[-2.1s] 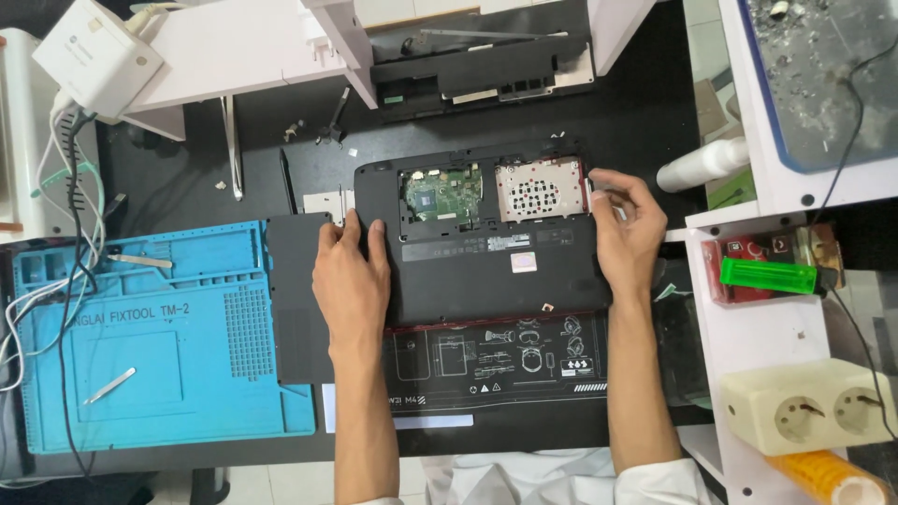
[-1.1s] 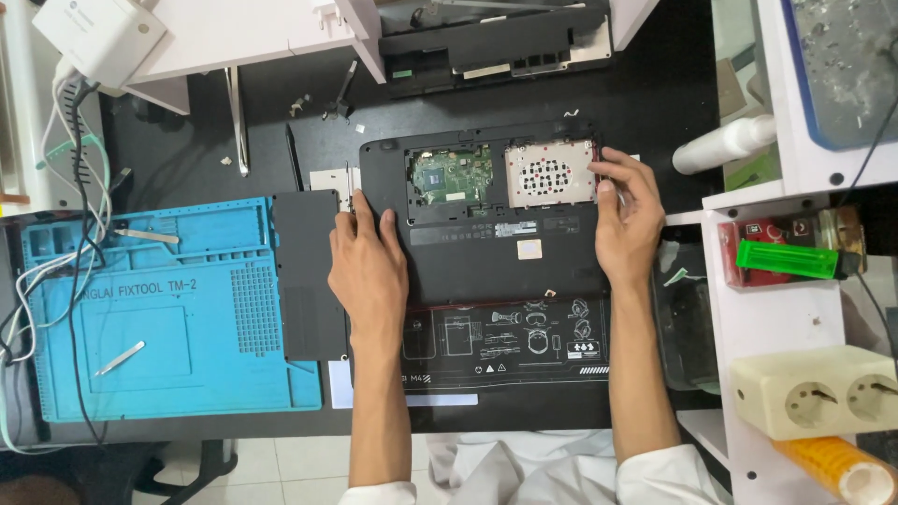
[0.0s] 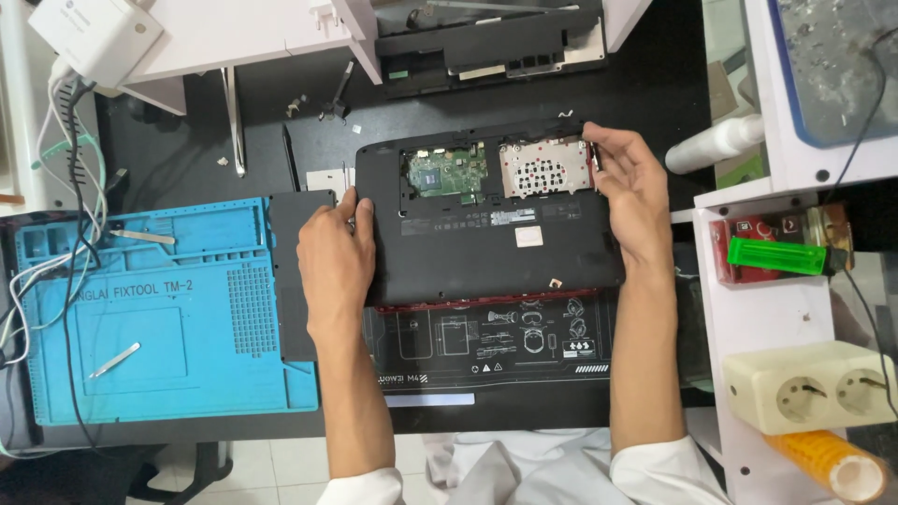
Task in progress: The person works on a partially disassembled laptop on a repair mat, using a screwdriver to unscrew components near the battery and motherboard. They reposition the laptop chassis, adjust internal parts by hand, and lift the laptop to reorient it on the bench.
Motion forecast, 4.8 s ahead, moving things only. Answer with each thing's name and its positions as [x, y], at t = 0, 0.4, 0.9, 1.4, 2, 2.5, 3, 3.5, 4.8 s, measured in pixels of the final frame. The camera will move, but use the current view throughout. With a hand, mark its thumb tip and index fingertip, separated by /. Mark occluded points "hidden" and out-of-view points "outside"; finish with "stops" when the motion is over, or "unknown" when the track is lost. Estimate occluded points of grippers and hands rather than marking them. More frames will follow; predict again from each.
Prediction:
black laptop bottom cover: [485, 217] [485, 224] [483, 223] [480, 222] [482, 223] [482, 224] [484, 227] [483, 225] [503, 296]
red laptop chassis with motherboard: [494, 215] [494, 215] [494, 215] [494, 215] [494, 215] [494, 215] [492, 222] [488, 223] [500, 281]
left hand: [361, 199]/[349, 188] [365, 220]/[353, 202] [369, 235]/[354, 215] [369, 230]/[354, 223] [389, 190]/[354, 155] [408, 190]/[359, 148] [381, 166]/[354, 152] [342, 158]/[343, 166] [303, 305]/[334, 279]
right hand: [597, 176]/[590, 135] [594, 185]/[586, 148] [590, 194]/[584, 161] [583, 204]/[577, 157] [583, 182]/[594, 129] [586, 189]/[584, 120] [577, 176]/[588, 124] [595, 176]/[621, 124] [687, 260]/[650, 241]

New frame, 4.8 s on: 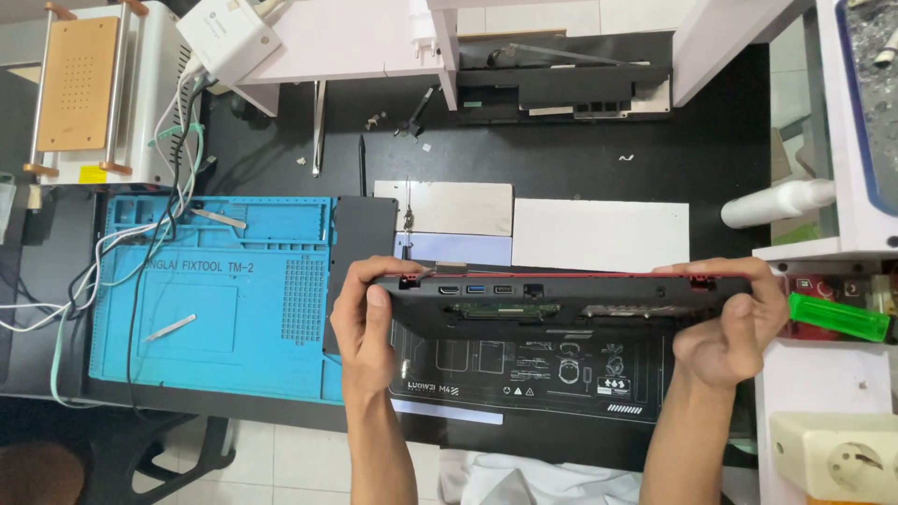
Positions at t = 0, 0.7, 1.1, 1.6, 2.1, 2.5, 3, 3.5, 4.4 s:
black laptop bottom cover: [558, 306] [562, 325] [551, 300] [525, 251] [522, 249] [523, 258] [507, 317] [506, 329] [507, 329]
red laptop chassis with motherboard: [558, 290] [562, 311] [551, 288] [530, 245] stops
left hand: [379, 285]/[403, 269] [400, 319]/[417, 298] [398, 282]/[405, 252] [457, 208]/[409, 179] [463, 204]/[408, 188] [395, 227]/[391, 216] [381, 272]/[365, 242] [404, 282]/[387, 270] [449, 170]/[445, 179]
right hand: [737, 294]/[699, 277] [747, 332]/[705, 308] [713, 288]/[693, 269] [636, 190]/[645, 168] [638, 184]/[651, 171] [687, 210]/[672, 206] [662, 239]/[643, 253] [625, 264]/[633, 254] [492, 192]/[496, 168]

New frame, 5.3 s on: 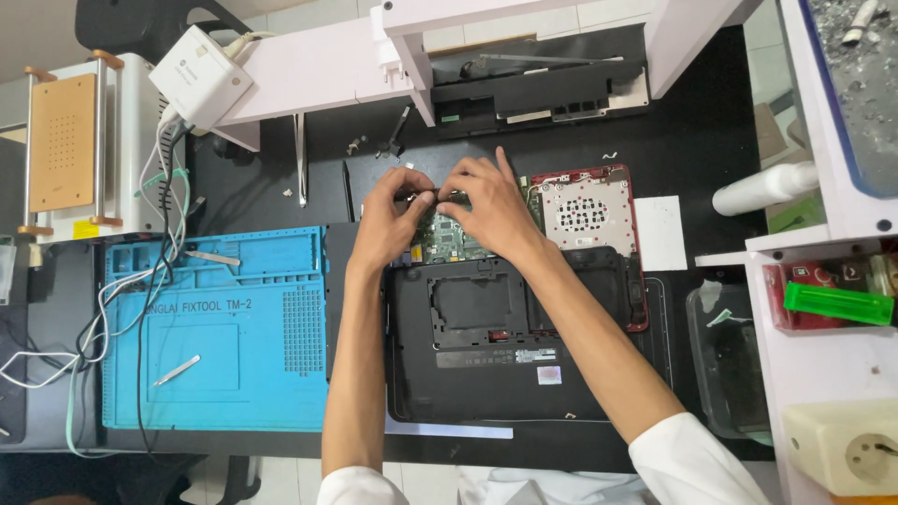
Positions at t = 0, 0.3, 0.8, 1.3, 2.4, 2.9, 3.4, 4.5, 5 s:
left hand: [432, 198]/[429, 189] [434, 206]/[433, 191] [422, 203]/[431, 191] [424, 205]/[427, 196] [421, 203]/[421, 196] [423, 206]/[425, 195] [427, 208]/[425, 190] [417, 202]/[416, 196] [404, 203]/[413, 203]

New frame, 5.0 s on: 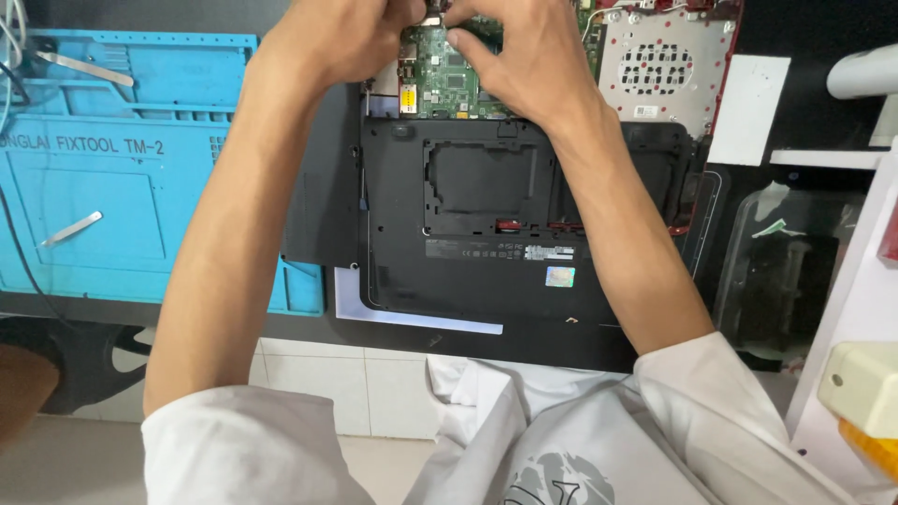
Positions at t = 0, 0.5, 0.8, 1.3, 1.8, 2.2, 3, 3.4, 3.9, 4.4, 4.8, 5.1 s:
black laptop bottom cover: [519, 230] [519, 230] [519, 230] [519, 230] [519, 230] [519, 230] [519, 230] [515, 235] [511, 226] [509, 224] [546, 150] [548, 115]
left hand: [389, 16]/[403, 18] [394, 12]/[406, 14] [413, 7]/[412, 0] [423, 19]/outside [416, 13]/outside [422, 14]/outside [423, 37]/outside [424, 41]/[398, 0] [390, 98]/[364, 97] [428, 237]/[359, 184] [404, 152]/[386, 88] [401, 106]/[394, 45]

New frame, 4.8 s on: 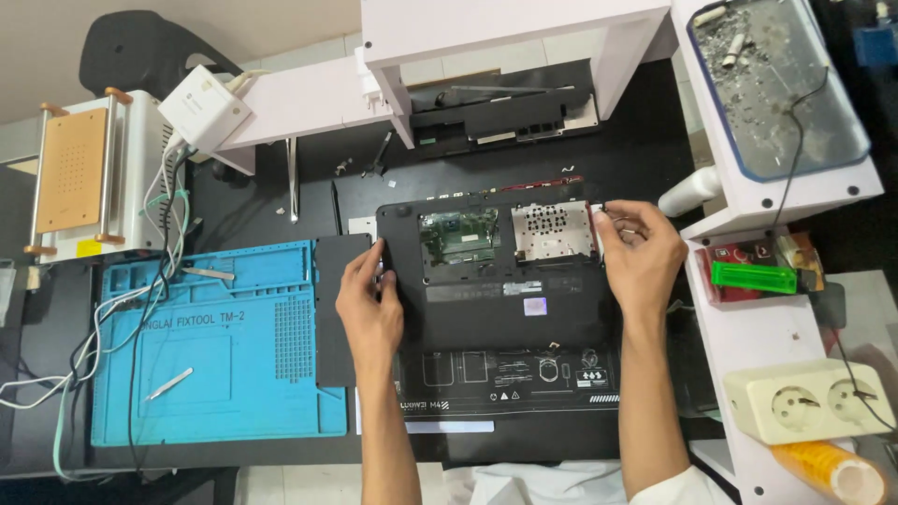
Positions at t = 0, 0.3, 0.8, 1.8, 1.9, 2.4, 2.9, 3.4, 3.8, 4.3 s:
black laptop bottom cover: [497, 275] [495, 255] [495, 255] [497, 255] [496, 254] [496, 256] [497, 257] [498, 268] [514, 279] [519, 282]
red laptop chassis with motherboard: [500, 258] [500, 258] [500, 258] [500, 258] [500, 258] [500, 258] [500, 252] [501, 263] [512, 271] [516, 275]
left hand: [391, 274]/[378, 241] [390, 253]/[384, 223] [411, 263]/[390, 239] [416, 256]/[399, 233] [417, 259]/[399, 234] [420, 264]/[400, 236] [407, 257]/[377, 241] [372, 267]/[376, 256] [374, 289]/[378, 269] [381, 297]/[374, 273]
right hand: [599, 219]/[610, 208] [595, 207]/[598, 184] [583, 236]/[584, 201] [592, 239]/[579, 205] [590, 240]/[578, 207] [590, 241]/[569, 216] [581, 239]/[598, 190] [616, 197]/[613, 175] [651, 226]/[640, 214] [654, 226]/[643, 218]

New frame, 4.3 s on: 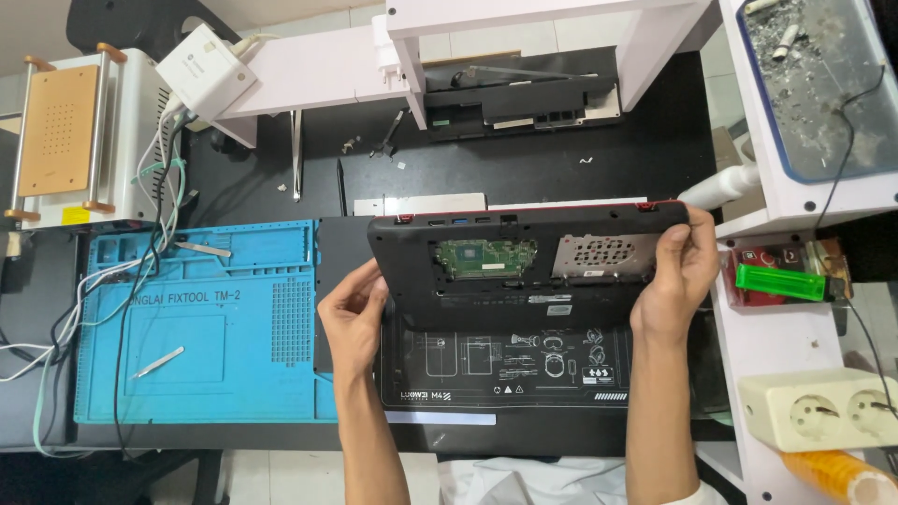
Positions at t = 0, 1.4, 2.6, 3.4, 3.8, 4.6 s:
black laptop bottom cover: [525, 275] [516, 246] [508, 210] [513, 183] [568, 182] [497, 226]
red laptop chassis with motherboard: [529, 265] [520, 241] stops
left hand: [387, 281]/[381, 257] [466, 310]/[421, 264] [435, 291]/[406, 262] [441, 278]/[418, 249] [438, 280]/[416, 250] [419, 142]/[394, 105]
right hand: [676, 221]/[664, 213] [614, 186]/[622, 184] [553, 298]/[555, 186] [585, 292]/[565, 176] [709, 246]/[587, 210] [625, 271]/[554, 257]

